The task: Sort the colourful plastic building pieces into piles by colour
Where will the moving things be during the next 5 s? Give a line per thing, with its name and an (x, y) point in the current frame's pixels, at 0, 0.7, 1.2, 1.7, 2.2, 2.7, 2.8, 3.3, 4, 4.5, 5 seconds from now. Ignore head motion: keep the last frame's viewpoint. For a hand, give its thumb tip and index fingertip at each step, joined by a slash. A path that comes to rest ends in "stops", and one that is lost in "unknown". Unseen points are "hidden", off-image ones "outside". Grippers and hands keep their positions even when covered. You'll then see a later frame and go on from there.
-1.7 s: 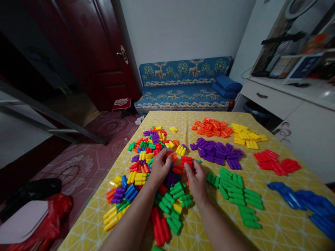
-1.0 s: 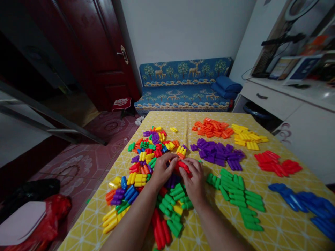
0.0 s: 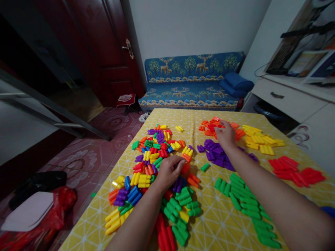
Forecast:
yellow triple building piece: (188, 151) (186, 155) (239, 144) hidden hidden hidden hidden hidden hidden hidden hidden
yellow triple building piece: (176, 146) (176, 146) (176, 146) (176, 146) (176, 146) (176, 151) (176, 152) (176, 159) (196, 160) (193, 161) (196, 159)
orange building piece: (185, 168) (185, 168) (185, 168) (185, 168) (185, 168) (185, 168) (185, 168) (185, 168) (183, 169) (183, 164) (181, 158)
left hand: (185, 161)/(186, 163) (181, 159)/(184, 155) (181, 159)/(184, 153) (180, 160)/(185, 154) (180, 159)/(184, 155) (176, 150)/(181, 143) (176, 148)/(181, 143) (174, 153)/(177, 151) (181, 170)/(185, 156) (182, 165)/(184, 158) (183, 159)/(185, 150)
right hand: (215, 128)/(219, 121) (189, 163)/(184, 153) (235, 144)/(238, 143) unknown

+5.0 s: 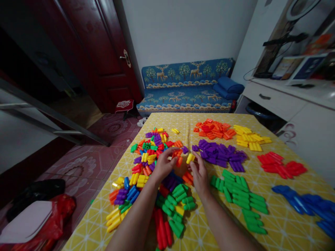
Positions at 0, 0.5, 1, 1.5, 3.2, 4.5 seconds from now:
yellow triple building piece: (191, 158) (189, 159) (183, 160) (182, 160) (182, 160) hidden
orange building piece: (176, 157) (167, 164) (172, 156) hidden hidden hidden
left hand: (178, 159)/(180, 150) (170, 149)/(177, 147) (176, 153)/(177, 149) (177, 155)/(177, 151) (177, 154)/(180, 154) (182, 169)/(189, 160)
right hand: (192, 162)/(193, 151) (191, 162)/(191, 152) (187, 164)/(186, 155) (198, 136)/(200, 129) (228, 152)/(227, 148) (193, 176)/(191, 173)

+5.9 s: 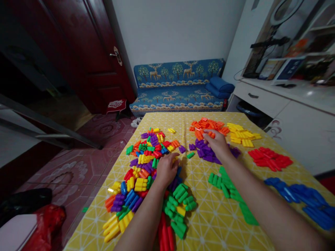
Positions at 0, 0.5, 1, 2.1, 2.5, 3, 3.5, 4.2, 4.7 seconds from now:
yellow triple building piece: hidden hidden (177, 161) (178, 162) (178, 162) (178, 161) (185, 166) (245, 135) hidden
orange building piece: (205, 135) (217, 126) hidden hidden hidden hidden hidden hidden hidden
small purple building piece: (182, 149) (182, 149) (182, 149) (197, 146) hidden hidden hidden hidden hidden
left hand: (179, 161)/(180, 155) (179, 161)/(180, 156) (175, 165)/(179, 154) (175, 163)/(179, 156) (175, 163)/(178, 156) (174, 163)/(178, 155) (182, 164)/(183, 163) (184, 167)/(187, 167) (182, 166)/(186, 165)
right hand: (201, 134)/(203, 133) (210, 125)/(211, 124) unknown

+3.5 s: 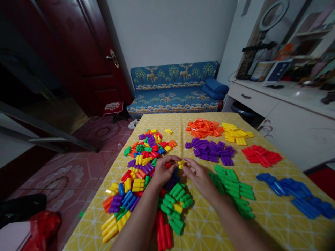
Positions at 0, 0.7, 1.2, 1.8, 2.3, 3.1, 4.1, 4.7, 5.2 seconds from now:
yellow triple building piece: (181, 165) (238, 133) hidden hidden hidden hidden hidden hidden hidden
yellow double building piece: (169, 131) (169, 131) (169, 131) (169, 131) (169, 131) (170, 129) (181, 162) (184, 169) hidden
small yellow building piece: (167, 149) (167, 149) (167, 149) (167, 149) hidden hidden (177, 168) hidden hidden
left hand: (178, 163)/(180, 162) (181, 166)/(184, 166) (179, 165)/(183, 164) (178, 153)/(181, 156) (169, 150)/(170, 147) (171, 133)/(172, 132) (181, 158)/(180, 155) (182, 163)/(182, 158) (179, 163)/(182, 162)
right hand: (184, 167)/(183, 159) (234, 129)/(237, 130) unknown

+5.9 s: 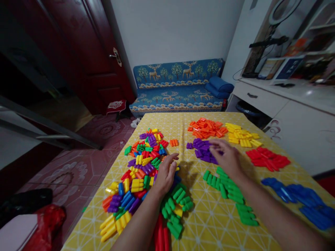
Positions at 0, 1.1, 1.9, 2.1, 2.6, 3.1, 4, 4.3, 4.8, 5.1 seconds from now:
small yellow building piece: (177, 168) (263, 138) hidden hidden hidden hidden hidden hidden hidden hidden
orange triple building piece: (174, 142) (174, 142) (174, 142) (174, 142) (183, 134) (190, 127) hidden hidden hidden hidden
blue building piece: hidden hidden hidden hidden hidden hidden (176, 168) (176, 168) (178, 153) (178, 153)
heap of mixed-colour building pieces: (146, 181) (146, 181) (146, 181) (146, 181) (146, 181) (146, 181) (148, 184) (147, 182) (143, 171) (143, 170)
left hand: (175, 162)/(179, 155) (178, 165)/(182, 158) (180, 164)/(184, 162) (182, 153)/(183, 147) (175, 145)/(180, 143) (188, 128)/(187, 123) outside outside/(193, 228) (173, 173)/(175, 159) (172, 158)/(177, 152)
right hand: (214, 148)/(212, 142) (260, 138)/(260, 139) (185, 173)/(182, 168) (186, 173)/(183, 169) (186, 173)/(181, 171) (185, 174)/(181, 172) (187, 170)/(185, 167) (187, 169)/(184, 166) (181, 174)/(180, 161) (180, 174)/(179, 167)

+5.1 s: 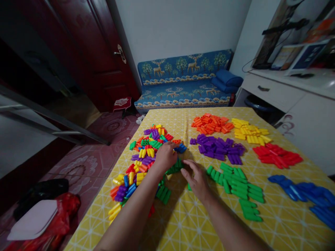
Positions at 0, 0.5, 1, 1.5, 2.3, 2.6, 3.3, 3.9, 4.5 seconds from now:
blue building piece: (181, 149) (184, 147) (193, 162) (191, 169) (279, 179) hidden hidden hidden hidden
small blue building piece: hidden hidden (178, 157) (175, 158) (175, 156) (173, 155) (246, 162) (270, 175) (270, 175)
left hand: (175, 153)/(180, 147) (181, 150)/(185, 147) (179, 159)/(180, 151) (176, 157)/(180, 153) (176, 157)/(180, 152) (176, 156)/(179, 151) (177, 156)/(180, 153) (168, 167)/(181, 157) (172, 164)/(175, 157)
right hand: (183, 168)/(182, 161) (186, 166)/(187, 158) (190, 163)/(190, 161) (190, 168)/(190, 162) (276, 171)/(276, 171) unknown

